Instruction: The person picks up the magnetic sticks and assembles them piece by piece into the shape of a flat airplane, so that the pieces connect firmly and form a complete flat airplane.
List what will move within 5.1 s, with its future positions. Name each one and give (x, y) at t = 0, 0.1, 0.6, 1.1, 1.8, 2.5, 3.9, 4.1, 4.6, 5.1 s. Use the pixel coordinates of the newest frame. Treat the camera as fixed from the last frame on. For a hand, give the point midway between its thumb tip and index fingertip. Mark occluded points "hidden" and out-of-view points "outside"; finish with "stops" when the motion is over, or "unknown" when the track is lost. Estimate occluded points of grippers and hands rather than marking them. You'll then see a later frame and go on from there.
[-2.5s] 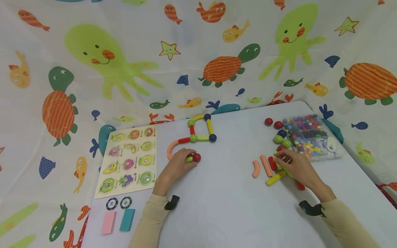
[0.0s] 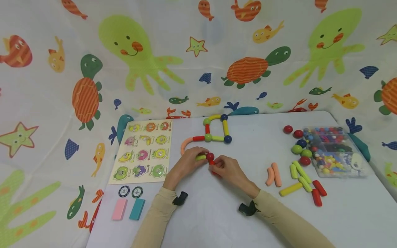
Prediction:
red magnetic ball: (305, 161) (305, 161) (305, 161) (305, 161) (306, 161) (305, 158) (220, 177) (216, 179) stops
left hand: (205, 158) (205, 157) (206, 157) (206, 158) (205, 158) (206, 164) (210, 166) stops
right hand: (209, 167) (208, 167) (211, 165) (262, 144) (308, 155) (300, 157) (216, 178) (212, 181) stops

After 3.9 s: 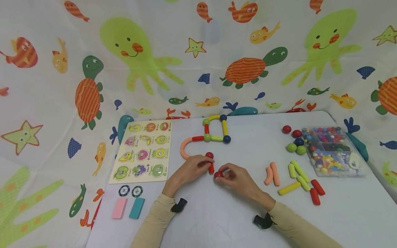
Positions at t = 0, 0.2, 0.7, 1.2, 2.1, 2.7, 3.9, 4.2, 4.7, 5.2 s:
curved peach magnetic stick: (269, 176) (269, 176) (269, 176) (269, 176) (269, 176) (268, 177) (245, 173) (235, 175) (224, 180) (223, 182)
right hand: (215, 177) (210, 180) (209, 180) (210, 181) (272, 166) (265, 177) (240, 176) (231, 178) (220, 184) (219, 186)

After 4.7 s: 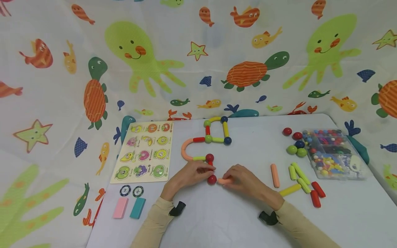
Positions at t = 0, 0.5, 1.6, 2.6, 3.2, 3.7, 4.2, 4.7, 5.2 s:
green magnetic ball: (292, 149) (292, 149) hidden (291, 149) (288, 148) (265, 153) (243, 168) (234, 174) (234, 174)
left hand: (210, 174) (210, 173) (214, 172) (223, 184) stops
right hand: (221, 185) (219, 187) (276, 147) (288, 147) (285, 146) (262, 154) (240, 169) (231, 175) (232, 175)

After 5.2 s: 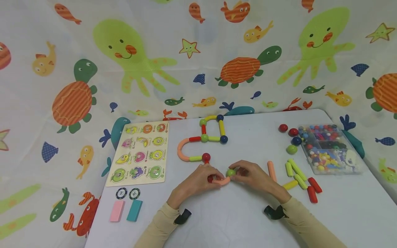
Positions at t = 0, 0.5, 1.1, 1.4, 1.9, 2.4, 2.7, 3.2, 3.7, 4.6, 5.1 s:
long lime green magnetic stick: (297, 169) (297, 169) (297, 169) (297, 169) (297, 168) (290, 157) (266, 154) (237, 154) (229, 157) (231, 164) (231, 165)
left hand: (219, 184) (220, 184) (219, 180) (219, 180) (218, 180) (218, 180) (218, 181) (218, 183) (218, 182) (218, 178) (221, 172)
right hand: (228, 175) (255, 164) (296, 165) (298, 170) (294, 170) (285, 158) (262, 154) (234, 155) (227, 158) (228, 164) (236, 158)

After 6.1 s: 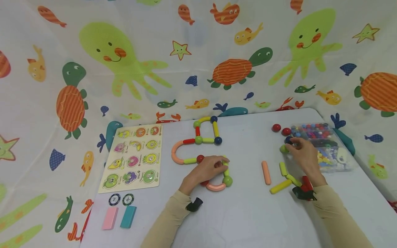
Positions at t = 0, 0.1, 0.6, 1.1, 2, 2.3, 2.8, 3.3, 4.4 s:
green magnetic ball: (285, 149) (284, 148) (279, 148) (259, 143) (225, 150) stops
left hand: (225, 167) (225, 167) (225, 168) (225, 169) (226, 169) (226, 169) (215, 159) (195, 152) (196, 155)
right hand: (286, 143) (284, 144) (277, 146) (255, 142) (221, 148) (219, 150) (231, 146) (273, 151) (279, 169)

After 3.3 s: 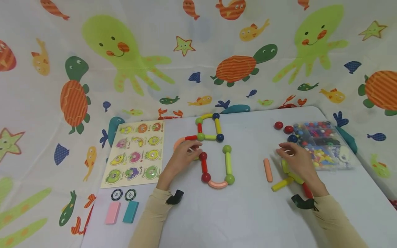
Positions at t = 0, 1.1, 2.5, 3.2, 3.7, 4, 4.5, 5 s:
short lime green magnetic stick: (285, 167) (285, 166) (280, 151) (238, 147) (218, 148) (213, 151) stops
left hand: (198, 149) (199, 152) (201, 154) (201, 154) (201, 155) (201, 154) (202, 155) (207, 156)
right hand: (276, 149) (281, 167) (278, 153) (234, 149) (214, 151) (209, 154) (209, 157) (215, 152)

